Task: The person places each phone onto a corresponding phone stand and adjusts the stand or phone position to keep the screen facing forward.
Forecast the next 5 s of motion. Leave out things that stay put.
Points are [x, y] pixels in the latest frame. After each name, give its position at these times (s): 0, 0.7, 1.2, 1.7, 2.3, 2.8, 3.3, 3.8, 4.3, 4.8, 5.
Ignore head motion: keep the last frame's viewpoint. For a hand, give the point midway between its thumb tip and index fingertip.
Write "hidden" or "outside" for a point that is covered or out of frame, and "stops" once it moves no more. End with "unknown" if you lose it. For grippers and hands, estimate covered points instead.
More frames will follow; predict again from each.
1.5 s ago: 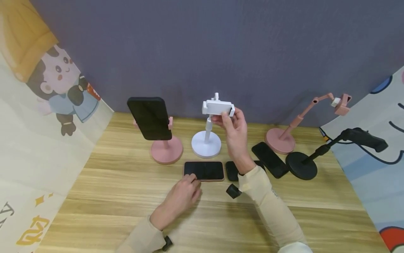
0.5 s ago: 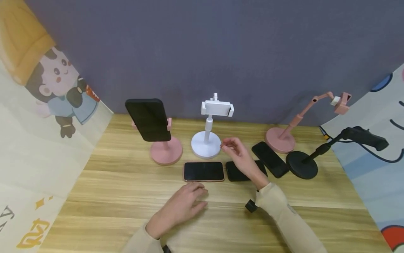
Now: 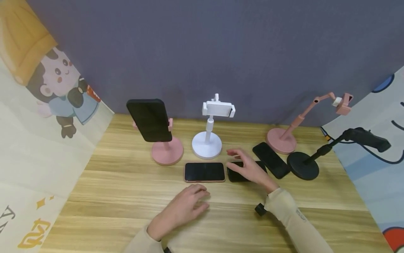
black smartphone: [243, 171] [243, 171] [244, 170] [243, 169] [240, 165] [228, 163] [223, 161] [222, 161] [223, 160] stops
left hand: [210, 202] [213, 203] [214, 204] [215, 203] [217, 198] [217, 185] [218, 175] [217, 173] [215, 172] [217, 172] [220, 170]
right hand: [229, 158] [236, 171] [235, 172] [234, 170] [233, 161] [225, 161] [223, 155] [223, 154] [221, 153] [222, 151] [224, 149]

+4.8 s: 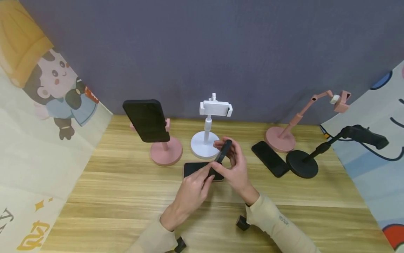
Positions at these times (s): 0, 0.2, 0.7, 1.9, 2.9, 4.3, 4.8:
black smartphone: [220, 158] [220, 158] [224, 155] [229, 147] [231, 126] [220, 114] [220, 113]
left hand: [216, 171] [218, 170] [210, 145] [215, 108] [210, 104] [210, 106] [209, 107]
right hand: [219, 150] [222, 148] [225, 148] [233, 137] [237, 112] [219, 98] [220, 96]

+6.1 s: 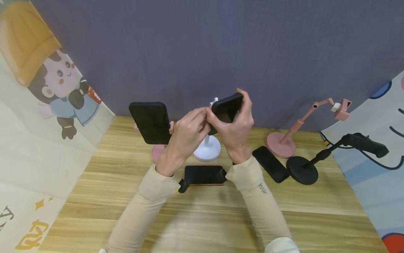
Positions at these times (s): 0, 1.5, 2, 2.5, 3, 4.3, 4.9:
right hand: [225, 99] [224, 94] [225, 95] [224, 95] [229, 105] [231, 112] [229, 114]

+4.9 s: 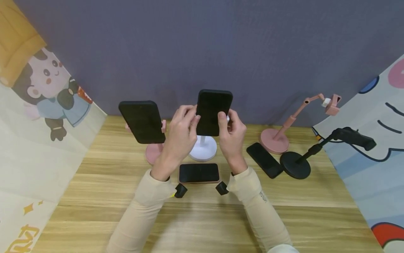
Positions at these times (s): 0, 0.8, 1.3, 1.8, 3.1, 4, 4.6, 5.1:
left hand: [200, 110] [200, 110] [201, 113] [200, 126] [210, 169] [215, 186] [222, 193] [224, 194]
right hand: [221, 112] [221, 114] [222, 113] [219, 125] [232, 146] [284, 131] [294, 122] [284, 129]

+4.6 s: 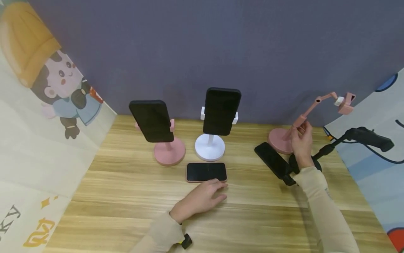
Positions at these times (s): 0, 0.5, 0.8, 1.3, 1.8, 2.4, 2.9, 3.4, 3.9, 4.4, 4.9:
black smartphone: [272, 160] [272, 160] [272, 160] [272, 160] [264, 169] [263, 173] [260, 176] [257, 180] [254, 182] stops
pink phone stand with jointed arm: [299, 122] [297, 122] [293, 123] [288, 126] [281, 129] [275, 132] [268, 133] [262, 133] [257, 132] [252, 132] [252, 132]
left hand: [230, 193] [232, 193] [235, 193] [241, 193] [250, 186] [252, 192] [251, 198] [249, 201] [246, 203] stops
right hand: [304, 122] [294, 128] [290, 130] [284, 134] [277, 137] [270, 140] [264, 141] [258, 141] [252, 141] [248, 141] [249, 142]

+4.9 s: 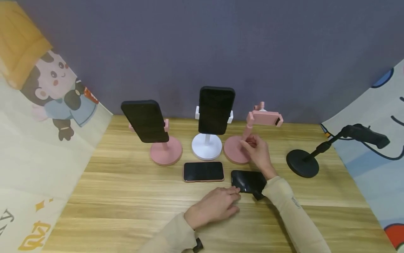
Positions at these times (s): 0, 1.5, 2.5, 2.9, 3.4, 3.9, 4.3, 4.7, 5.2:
black smartphone: [249, 182] [251, 183] [249, 182] [249, 182] [245, 179] [237, 175] [232, 171] [230, 169] [228, 165]
left hand: [243, 205] [231, 211] [225, 207] [226, 206] [227, 201] [224, 190] [224, 185] [226, 184] [227, 181]
right hand: [245, 141] [242, 168] [238, 183] [237, 183] [236, 178] [230, 172] [228, 168] [228, 165] [229, 160]

